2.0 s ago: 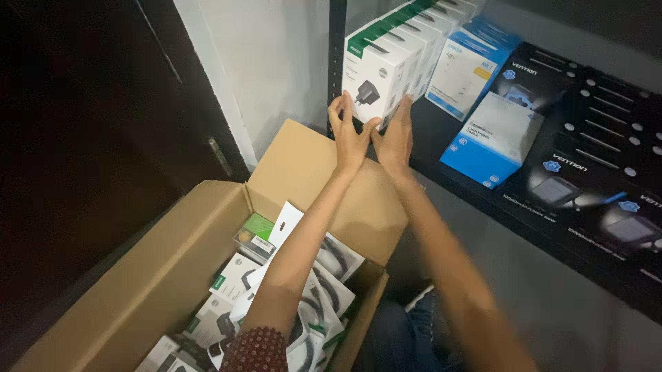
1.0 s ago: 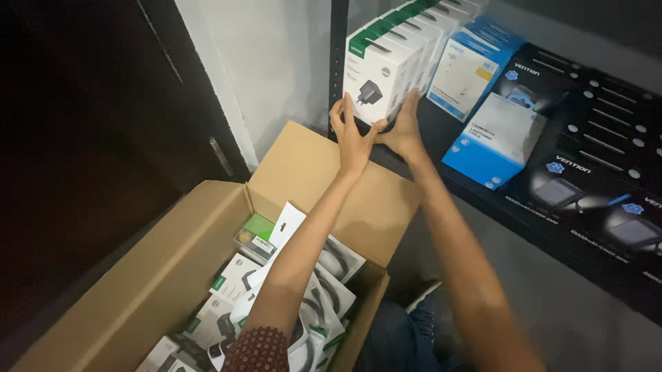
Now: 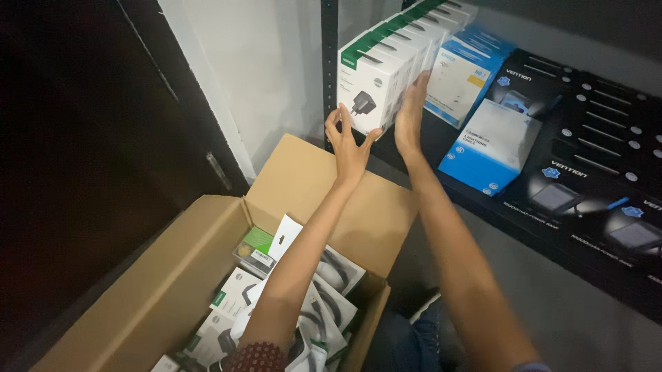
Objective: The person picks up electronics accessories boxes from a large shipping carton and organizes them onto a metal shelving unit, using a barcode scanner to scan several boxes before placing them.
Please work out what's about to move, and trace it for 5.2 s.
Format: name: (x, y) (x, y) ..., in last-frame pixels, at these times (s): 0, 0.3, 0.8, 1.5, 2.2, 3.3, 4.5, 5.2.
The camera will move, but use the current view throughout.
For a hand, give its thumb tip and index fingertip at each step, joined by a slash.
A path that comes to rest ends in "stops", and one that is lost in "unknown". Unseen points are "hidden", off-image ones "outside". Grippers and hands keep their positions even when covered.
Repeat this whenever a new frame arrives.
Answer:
white and green charger box: (365, 91) (368, 92) (404, 66) stops
row of white and green charger boxes: (413, 44) (414, 45) (427, 39) (427, 39) (427, 39) (427, 39) (427, 39) (440, 31)
left hand: (381, 130)/(341, 104) (381, 131)/(341, 104) (398, 101)/(396, 103) (466, 113)/(443, 99) (465, 119)/(448, 116) (471, 113)/(443, 105) outside outside
right hand: (415, 79)/(430, 65) (409, 84)/(426, 71) (411, 128)/(417, 102) (463, 75)/(496, 4) (474, 78)/(487, 25) (488, 24)/(484, 20) (464, 15)/(470, 8) (466, 21)/(471, 2)

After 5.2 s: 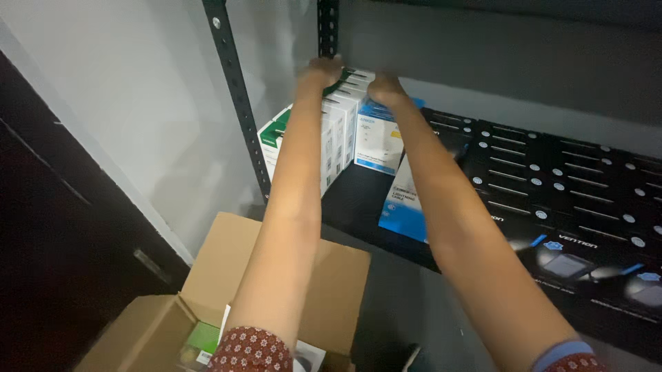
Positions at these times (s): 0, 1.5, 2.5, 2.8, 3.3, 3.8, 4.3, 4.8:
row of white and green charger boxes: (345, 105) (346, 108) (351, 108) (352, 107) (352, 106) (339, 112) (333, 141) (333, 141)
left hand: (337, 64)/(338, 54) (354, 73)/(345, 73) (351, 87)/(342, 80) (352, 82)/(341, 72) (359, 69)/(343, 69) (339, 54)/(342, 39) (250, 163)/(262, 139) outside/(209, 368)
right hand: (373, 89)/(375, 74) (380, 94)/(368, 85) (385, 98)/(378, 79) (389, 101)/(378, 79) (389, 102)/(378, 77) (372, 100)/(368, 91) (331, 192)/(331, 161) outside/(272, 365)

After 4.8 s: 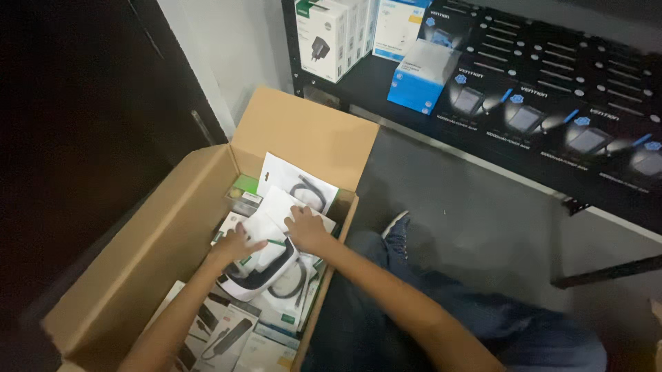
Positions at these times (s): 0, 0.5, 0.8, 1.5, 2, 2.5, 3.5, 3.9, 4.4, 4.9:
white and black barcode scanner: (263, 274) (263, 274) (263, 274) (263, 274) (263, 274) (231, 307) (157, 367) stops
white and green 30W charger box: hidden hidden hidden hidden (223, 294) (217, 282) (214, 277) (216, 266) (220, 191) (189, 188)
white cable pouch: (265, 238) (260, 249) (260, 256) (262, 245) (232, 284) stops
left hand: (269, 241)/(239, 227) (243, 234)/(241, 248) (228, 261)/(220, 272) (209, 253)/(205, 251) (216, 260)/(210, 258) (212, 286)/(208, 293) (204, 290)/(196, 292) (209, 268)/(195, 253) (195, 178)/(183, 173) (182, 184)/(166, 186)
right hand: (287, 236)/(289, 224) (283, 271)/(293, 243) (287, 286)/(297, 253) (282, 255)/(294, 237) (234, 265)/(220, 249) (231, 284)/(231, 279) (233, 272)/(207, 255) (223, 261)/(213, 231) (238, 195)/(237, 178) (231, 275)/(236, 268)

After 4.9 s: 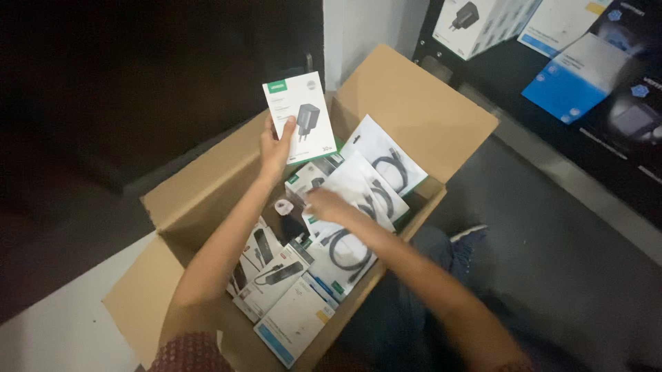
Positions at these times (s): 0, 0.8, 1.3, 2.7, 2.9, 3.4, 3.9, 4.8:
white and black barcode scanner: (291, 219) (292, 224) (311, 186) (384, 171) (384, 172) (348, 185) (327, 209) (278, 211)
white and green 30W charger box: (300, 118) (300, 120) (311, 106) (343, 111) (344, 112) (341, 100) (341, 107) (439, 130)
left hand: (298, 111)/(281, 111) (296, 114)/(278, 114) (299, 92)/(295, 97) (345, 92)/(340, 91) (348, 91)/(341, 91) (336, 83)/(341, 84) (323, 91)/(319, 99) (426, 127)/(421, 105)
right hand: (302, 209)/(307, 205) (282, 214)/(284, 210) (332, 202)/(332, 181) (365, 205)/(370, 201) (369, 205)/(374, 206) (351, 210)/(358, 190) (349, 230)/(340, 207) (436, 174)/(460, 152)

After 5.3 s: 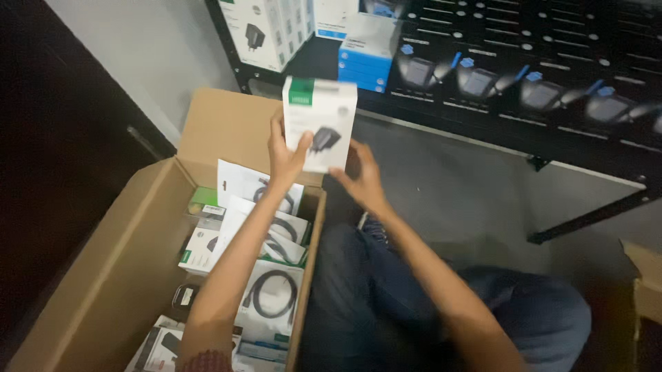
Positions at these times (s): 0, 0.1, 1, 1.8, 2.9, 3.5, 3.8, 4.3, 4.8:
white and green 30W charger box: (320, 126) (313, 97) (312, 34) (327, 18) (328, 14) (331, 16) (330, 14) (327, 14) (317, 24)
left hand: (309, 132)/(289, 109) (306, 104)/(275, 80) (308, 70)/(285, 46) (320, 72)/(322, 54) (307, 55)/(313, 50) (271, 47)/(234, 29) (281, 55)/(240, 42) (281, 58)/(241, 45) (228, 179)/(211, 168)
right hand: (331, 166)/(348, 136) (325, 135)/(341, 105) (310, 95)/(331, 56) (311, 72)/(341, 47) (313, 74)/(342, 40) (321, 77)/(340, 43) (319, 82)/(337, 42) (315, 82)/(334, 41) (254, 189)/(247, 157)

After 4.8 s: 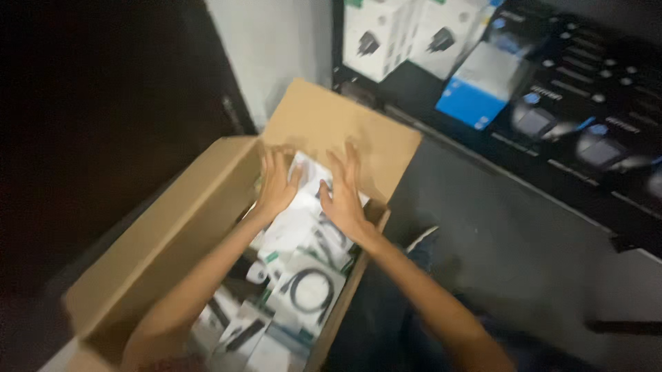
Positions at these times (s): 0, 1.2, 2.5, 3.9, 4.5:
white and green 30W charger box: hidden (259, 222) (236, 205) (231, 205) (229, 205)
white USB hub box: (241, 337) (241, 337) (241, 337) (232, 338) (267, 285)
white cable pouch: (295, 236) (292, 238) (294, 250) stops
left hand: (301, 166)/(287, 150) (268, 214)/(253, 219) (218, 181)/(213, 169) (215, 180)/(209, 175) (212, 178)/(204, 171)
right hand: (323, 183)/(327, 152) (285, 237)/(280, 223) (302, 336)/(295, 308) (230, 340)/(235, 273) (275, 288)/(270, 250)

